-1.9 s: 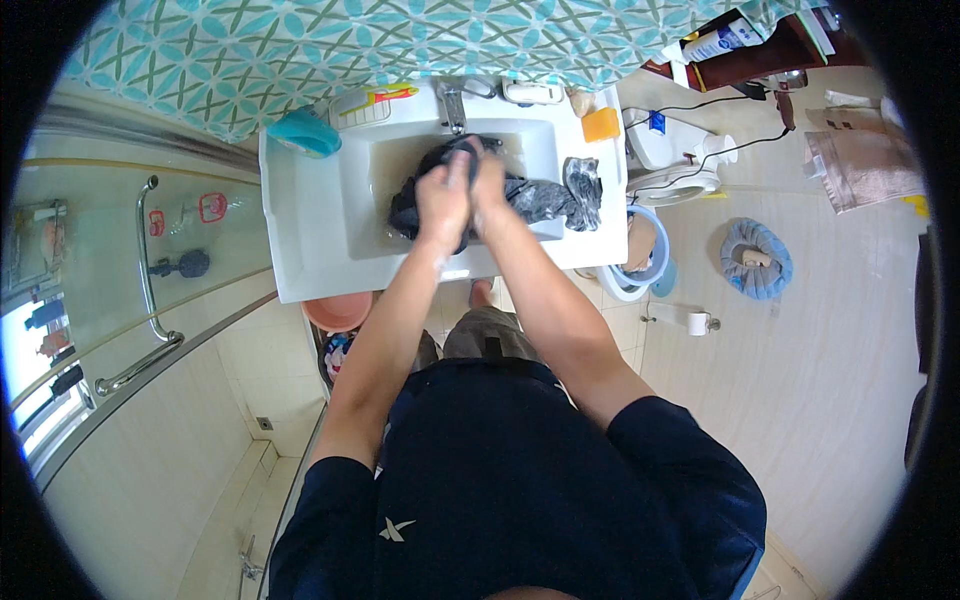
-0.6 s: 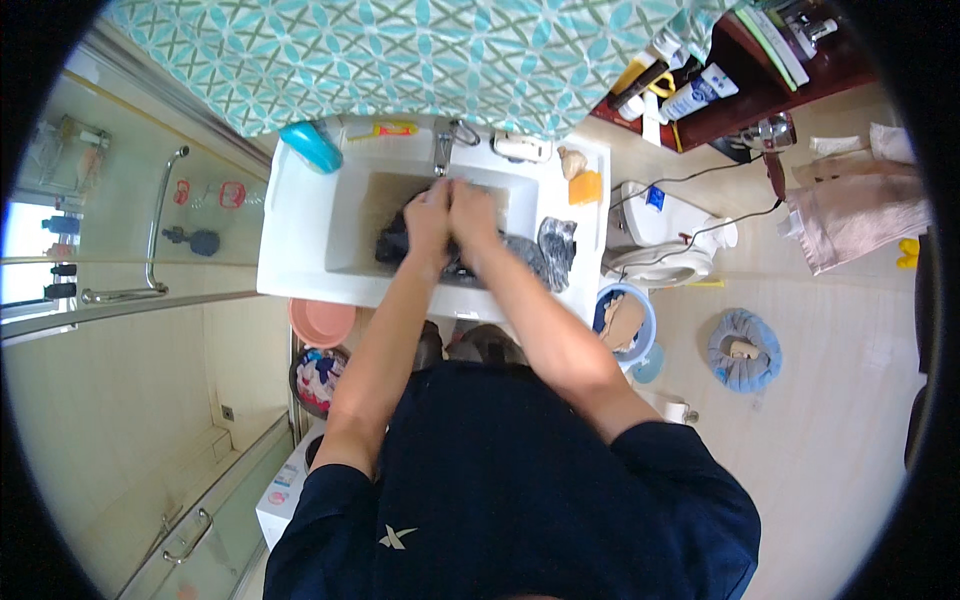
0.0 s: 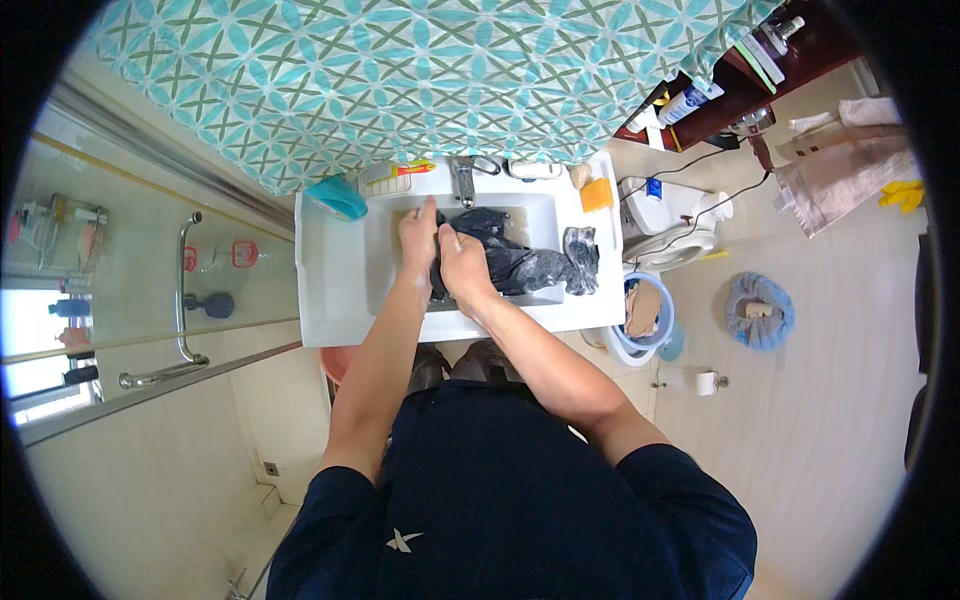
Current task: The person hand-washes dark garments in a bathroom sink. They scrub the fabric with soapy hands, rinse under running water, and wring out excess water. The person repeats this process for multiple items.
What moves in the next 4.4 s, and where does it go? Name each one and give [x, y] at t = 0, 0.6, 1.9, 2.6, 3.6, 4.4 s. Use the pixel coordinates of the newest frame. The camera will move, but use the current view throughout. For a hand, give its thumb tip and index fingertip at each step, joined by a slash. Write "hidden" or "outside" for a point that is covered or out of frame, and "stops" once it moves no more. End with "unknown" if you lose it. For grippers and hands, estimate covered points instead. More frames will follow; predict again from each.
dark wet garment: [489, 255] [488, 255] [467, 247] [459, 247] [484, 250] [475, 251]
left hand: [436, 199]/[447, 212] [436, 214]/[444, 233] [411, 199]/[426, 211] [409, 227]/[422, 226] [421, 233]/[438, 228] [415, 243]/[418, 223]
right hand: [447, 221]/[438, 240] [458, 212]/[441, 233] [415, 238]/[437, 237] [494, 225]/[500, 207] [442, 220]/[445, 234] [440, 254]/[442, 246]

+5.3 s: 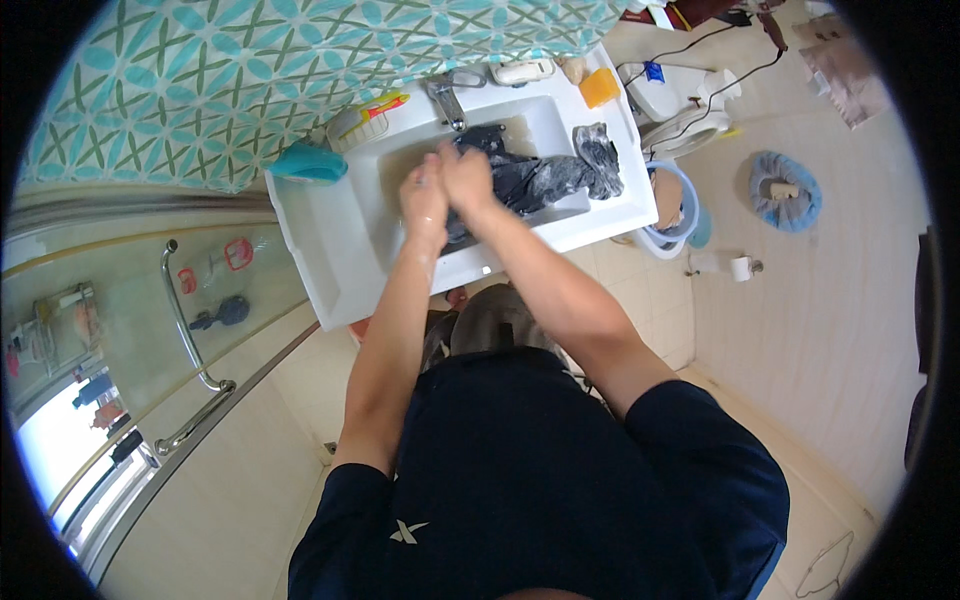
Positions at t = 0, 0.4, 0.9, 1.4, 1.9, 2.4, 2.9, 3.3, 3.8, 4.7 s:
dark wet garment: [492, 177] [484, 174] [480, 176] [482, 175] [490, 175] [489, 172] [470, 173] [490, 172] [484, 172] [499, 175]
left hand: [427, 157]/[443, 165] [410, 158]/[426, 162] [413, 156]/[432, 160] [406, 173]/[428, 168] [410, 169]/[424, 166] [404, 164]/[427, 160] [394, 161]/[404, 160] [408, 153]/[426, 161] [411, 151]/[416, 163] [429, 150]/[444, 157]
right hand: [440, 145]/[448, 165] [428, 151]/[431, 173] [421, 155]/[424, 170] [407, 164]/[419, 173] [430, 145]/[433, 155] [434, 137]/[437, 151] [418, 181]/[428, 180] [435, 145]/[435, 165] [420, 166]/[424, 184] [452, 145]/[443, 170]

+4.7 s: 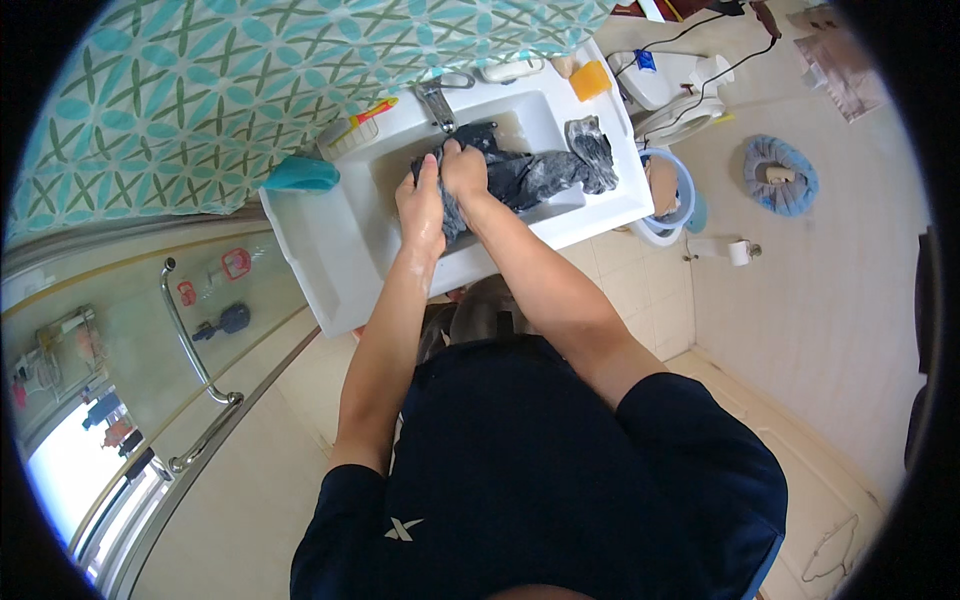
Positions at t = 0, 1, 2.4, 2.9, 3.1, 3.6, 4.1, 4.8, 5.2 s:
dark wet garment: [492, 175] [477, 175] [497, 199] [514, 193] [522, 188] [522, 205] [499, 196] [491, 184] [485, 193]
left hand: [420, 155]/[436, 160] [398, 159]/[415, 163] [427, 162]/[444, 179] [426, 161]/[449, 167] [426, 160]/[446, 154] [442, 154]/[468, 167] [439, 143]/[452, 146] [394, 141]/[420, 147] [408, 138]/[426, 153]
right hand: [443, 148]/[436, 173] [417, 157]/[426, 174] [449, 153]/[443, 178] [445, 139]/[444, 165] [441, 148]/[441, 169] [456, 138]/[449, 166] [456, 116]/[443, 143] [417, 135]/[416, 157] [428, 127]/[422, 158]

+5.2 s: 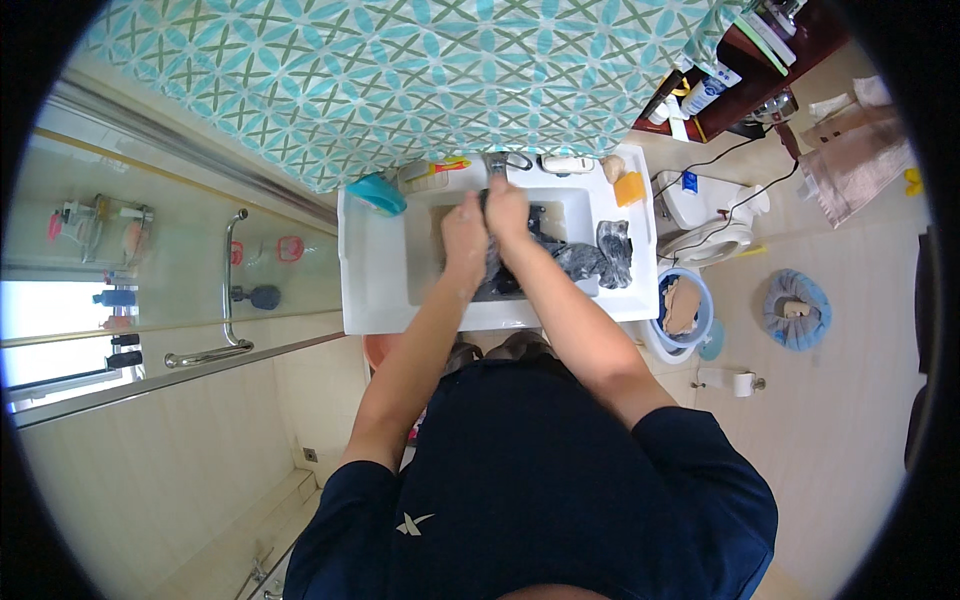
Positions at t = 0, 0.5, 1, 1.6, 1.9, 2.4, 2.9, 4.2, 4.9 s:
dark wet garment: [513, 255] [518, 245] [515, 247] [496, 258] [496, 257] [495, 260] [493, 263] [515, 254] [521, 250]
left hand: [468, 193]/[478, 211] [454, 189]/[475, 207] [454, 187]/[468, 203] [475, 231]/[472, 216] [485, 239]/[482, 217] [467, 234]/[467, 226] [452, 238]/[454, 227] [473, 200]/[483, 214] [459, 195]/[474, 202]
right hand: [485, 190]/[473, 212] [471, 189]/[468, 205] [464, 200]/[460, 219] [484, 198]/[480, 215] [482, 202]/[482, 214] [487, 211]/[483, 223] [504, 246]/[496, 229] [487, 198]/[481, 216] [466, 200]/[468, 224]

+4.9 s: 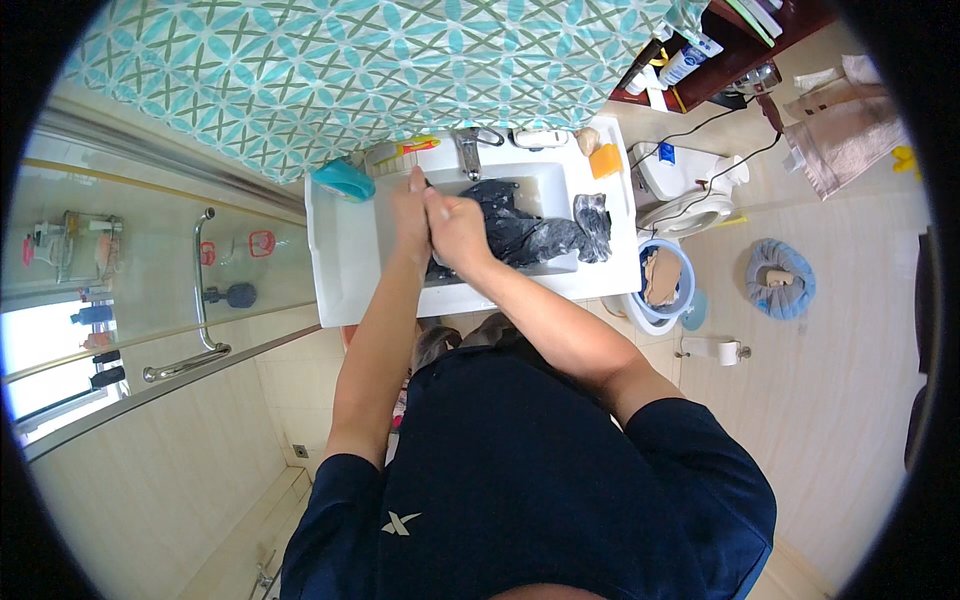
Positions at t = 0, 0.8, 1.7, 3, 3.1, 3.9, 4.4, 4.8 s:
dark wet garment: [497, 228] [479, 232] [492, 239] [492, 236] [492, 235] [501, 229] [480, 226] [476, 229]
left hand: [428, 175]/[445, 182] [425, 180]/[437, 191] [465, 179]/[478, 196] [455, 187]/[465, 207] [454, 186]/[463, 206] [430, 181]/[445, 189] [438, 217]/[454, 234] [465, 222]/[470, 223]
right hand: [436, 180]/[440, 204] [436, 205]/[450, 212] [493, 184]/[476, 204] [466, 188]/[452, 209] [466, 187]/[452, 208] [452, 201]/[456, 211] [485, 206]/[482, 191] [473, 228]/[481, 231]

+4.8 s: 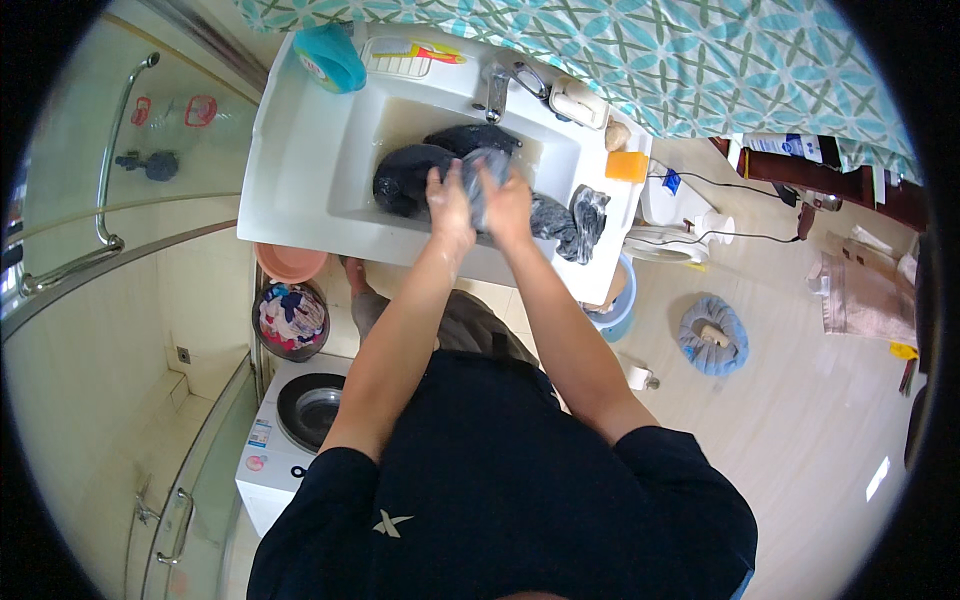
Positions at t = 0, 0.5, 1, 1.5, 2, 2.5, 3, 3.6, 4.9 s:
left hand: [454, 162]/[455, 164] [447, 153]/[450, 156] [470, 174]/[463, 170] [425, 150]/[458, 156] [427, 160]/[460, 158] [436, 160]/[464, 162] [415, 157]/[445, 144] [451, 161]/[465, 146] [424, 140]/[446, 142]
right hand: [468, 176]/[473, 181] [466, 163]/[467, 168] [488, 177]/[480, 180] [463, 222]/[466, 205] [465, 157]/[483, 158] [462, 166]/[473, 162] [496, 162]/[488, 164] [486, 213]/[485, 195] [464, 158]/[467, 174]

